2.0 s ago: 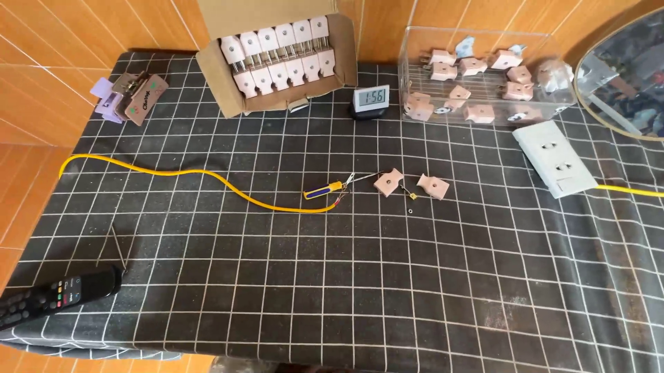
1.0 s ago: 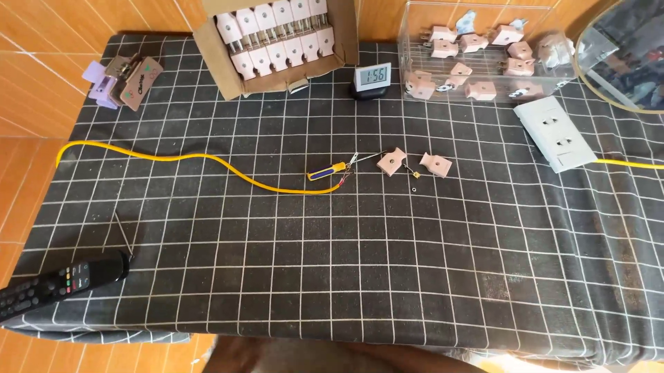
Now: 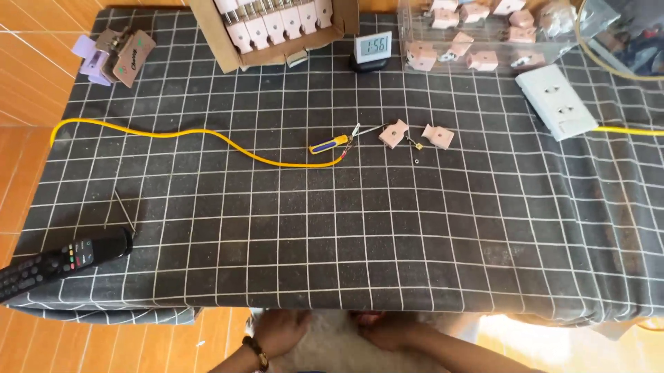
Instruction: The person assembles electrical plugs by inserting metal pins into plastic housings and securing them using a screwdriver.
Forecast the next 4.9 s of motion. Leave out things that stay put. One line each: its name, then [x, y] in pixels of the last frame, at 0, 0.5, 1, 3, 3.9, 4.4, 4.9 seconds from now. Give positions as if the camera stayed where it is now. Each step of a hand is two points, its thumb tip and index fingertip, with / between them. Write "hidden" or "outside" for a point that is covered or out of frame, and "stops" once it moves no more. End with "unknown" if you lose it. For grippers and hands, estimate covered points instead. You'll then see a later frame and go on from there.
yellow cable: [207, 132] [207, 132] [207, 132] [214, 158] [251, 157] stops
metal plug pin with brass terminal: [416, 144] [416, 144] [416, 144] [416, 144] [414, 140] [413, 132] [413, 129]
left hand: [313, 311]/[294, 336] [351, 309]/[356, 302] [388, 308]/[391, 315] [349, 174]/[349, 170] [385, 169]/[392, 160] [384, 170]/[395, 153] [384, 170]/[397, 152]
right hand: [358, 323]/[354, 314] [362, 332]/[350, 325] [382, 324]/[386, 328] [454, 323]/[418, 292] [418, 148]/[417, 139] [416, 139]/[413, 131] [417, 131]/[414, 129]

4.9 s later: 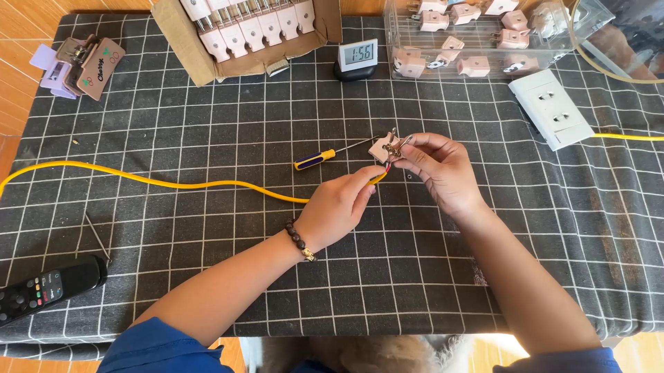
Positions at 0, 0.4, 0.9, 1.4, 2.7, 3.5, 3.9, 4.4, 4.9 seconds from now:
yellow cable: [226, 182] [225, 185] [226, 182] [226, 182] [223, 159] [228, 161] stops
yellow and blue screwdriver: [328, 154] [328, 154] [328, 154] [328, 154] [333, 133] [335, 158] stops
left hand: [371, 189]/[384, 170] [366, 187]/[381, 171] [367, 185]/[387, 167] [364, 186]/[386, 169] [329, 136]/[332, 122] [331, 156]/[338, 152] [329, 155]/[335, 153] [326, 156]/[335, 153] [333, 158]/[340, 151]

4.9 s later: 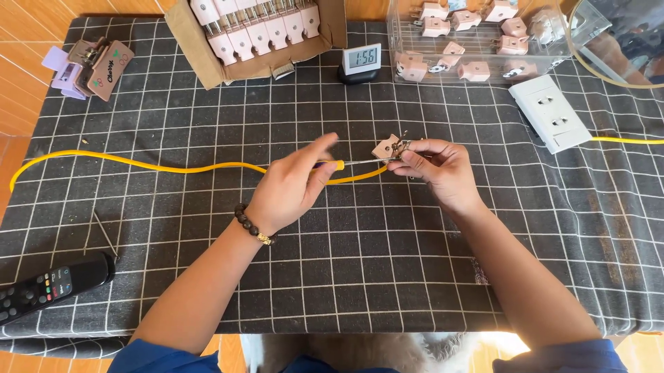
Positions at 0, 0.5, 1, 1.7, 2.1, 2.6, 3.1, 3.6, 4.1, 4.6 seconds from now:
yellow cable: [230, 165] [232, 165] [234, 169] [238, 172] [238, 175] [240, 178] [242, 178] [240, 177] [243, 183] [242, 186]
yellow and blue screwdriver: [338, 165] [338, 155] [317, 147] stops
pink plug housing half: [385, 147] [385, 147] [385, 147] [387, 154] [413, 136] [397, 148] [384, 148] stops
pink plug housing half: hidden hidden hidden hidden hidden hidden [431, 155] [427, 135] [432, 133] [418, 139]
metal plug pin with brass terminal: [400, 148] [404, 144] [408, 138] [409, 136] [405, 134] [405, 124] [408, 130] [411, 129] [415, 136] [412, 127]
left hand: [335, 165]/[342, 158] [333, 158]/[341, 152] [352, 179]/[357, 170] [355, 181]/[361, 171] [356, 181]/[362, 171] [356, 181]/[368, 166] [358, 184]/[369, 171] [360, 183]/[372, 171] [364, 189]/[378, 175] [363, 190]/[382, 175]
right hand: [403, 154]/[400, 150] [411, 147]/[406, 146] [424, 137]/[418, 130] [393, 166]/[390, 154] [429, 133]/[407, 135] [397, 151]/[398, 136] [424, 160]/[431, 145] [429, 145]/[439, 123] [426, 140]/[425, 132] [410, 150]/[406, 127]

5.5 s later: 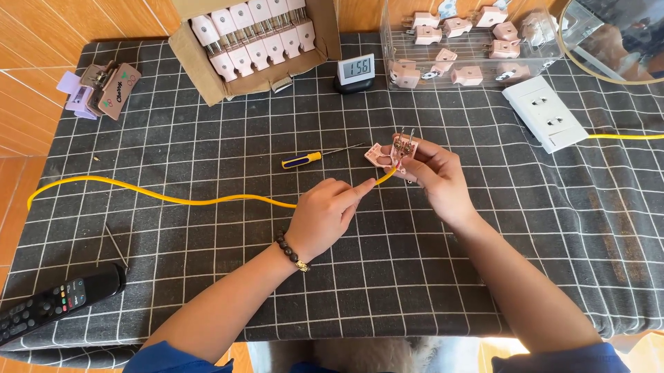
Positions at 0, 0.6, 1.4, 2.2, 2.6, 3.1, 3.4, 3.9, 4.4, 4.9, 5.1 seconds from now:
yellow cable: [243, 197] [240, 198] [223, 213] [225, 215] [235, 190] [238, 188] [243, 184] [242, 194] [241, 197] [232, 201] [233, 203]
pink plug housing half: [376, 154] [376, 154] [376, 154] [376, 154] [376, 154] [376, 154] [367, 163] [355, 175] [349, 179] [390, 174] [392, 172]
pink plug housing half: [404, 149] [402, 159] [374, 186] [372, 189] [393, 166] [397, 163] [401, 157] [397, 168] [397, 170] [395, 181] [395, 179]
metal plug pin with brass terminal: [409, 141] [410, 147] [377, 182] [374, 180] [400, 152] [403, 149] [408, 143] [402, 157] stops
left hand: [354, 196]/[374, 182] [358, 208]/[376, 194] [364, 180]/[367, 171] [364, 183]/[366, 168] [375, 204]/[387, 181] [373, 195]/[381, 187] [374, 168]/[382, 148] [353, 183]/[353, 167] [359, 192]/[352, 167] [393, 197]/[392, 180] [392, 194]/[392, 176]
right hand: [402, 158]/[392, 134] [397, 153]/[386, 144] [360, 189]/[353, 191] [361, 191]/[351, 188] [389, 160]/[376, 158] [392, 157]/[384, 152] [395, 150]/[389, 147] [393, 160]/[384, 160] [392, 164]/[381, 162] [382, 179]/[374, 166] [385, 184]/[373, 161]

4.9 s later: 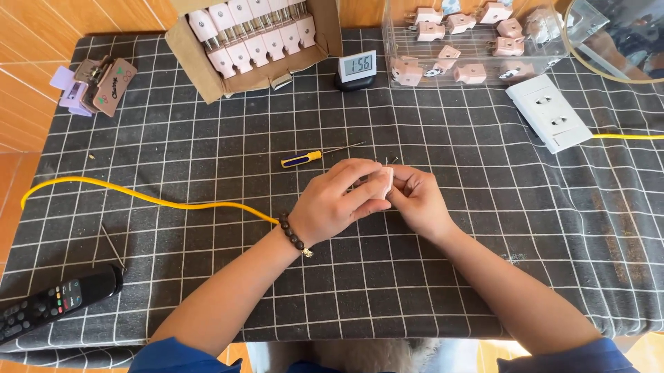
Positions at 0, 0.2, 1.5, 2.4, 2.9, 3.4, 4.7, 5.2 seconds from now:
yellow cable: [223, 204] [224, 207] [190, 231] [216, 197] stops
pink plug housing half: [385, 181] [386, 179] [340, 271] [376, 178] [372, 180] [373, 180] [361, 173] [368, 179]
pink plug housing half: [391, 183] [391, 182] [340, 274] [380, 181] [377, 184] [377, 183] [372, 174] [380, 179]
metal plug pin with brass terminal: [394, 161] [396, 160] hidden [386, 158] [381, 160] [382, 160] [370, 150] [377, 155]
left hand: [388, 202]/[388, 184] [388, 199]/[387, 180] [385, 179]/[404, 159] [341, 185]/[345, 175] [353, 201]/[356, 195] [348, 179]/[350, 176] [360, 170]/[354, 144] [367, 176]/[364, 152]
right hand: [379, 181]/[370, 168] [381, 186]/[369, 163] [336, 286]/[316, 267] [369, 182]/[363, 174] [365, 185]/[363, 173] [363, 188]/[361, 175] [419, 179]/[412, 170] [401, 180]/[403, 177]

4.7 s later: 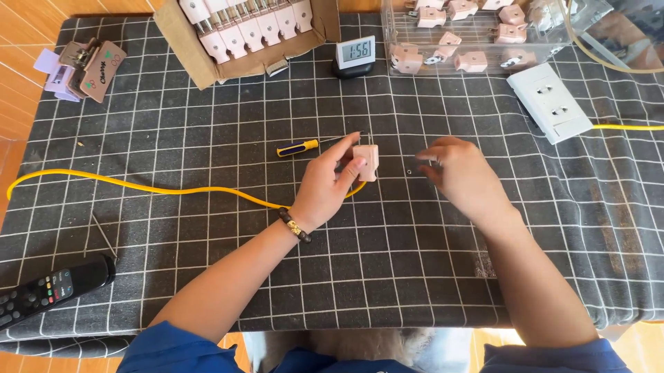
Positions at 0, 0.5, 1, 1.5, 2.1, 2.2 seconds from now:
yellow cable: [213, 189] [214, 191] [214, 193] [212, 189] [239, 162] [239, 168]
yellow and blue screwdriver: [310, 144] [310, 144] [310, 144] [310, 144] [320, 121] [336, 136]
pink plug housing half: [363, 162] [371, 167] [374, 173] [372, 161] [414, 125] [413, 126]
pink plug housing half: [373, 163] [381, 168] [384, 173] [383, 163] [416, 129] [415, 130]
metal plug pin with brass terminal: [371, 139] [379, 143] [383, 150] [380, 145] [422, 103] [421, 103]
left hand: [361, 159]/[356, 132] [368, 165]/[366, 140] [371, 168]/[373, 149] [369, 162]/[373, 141] [311, 127]/[318, 117] [337, 139]/[338, 128]
right hand: [421, 168]/[414, 159] [402, 169]/[404, 166] [381, 170]/[372, 172] [369, 181]/[368, 163] [409, 132]/[409, 125] [408, 133]/[408, 125]

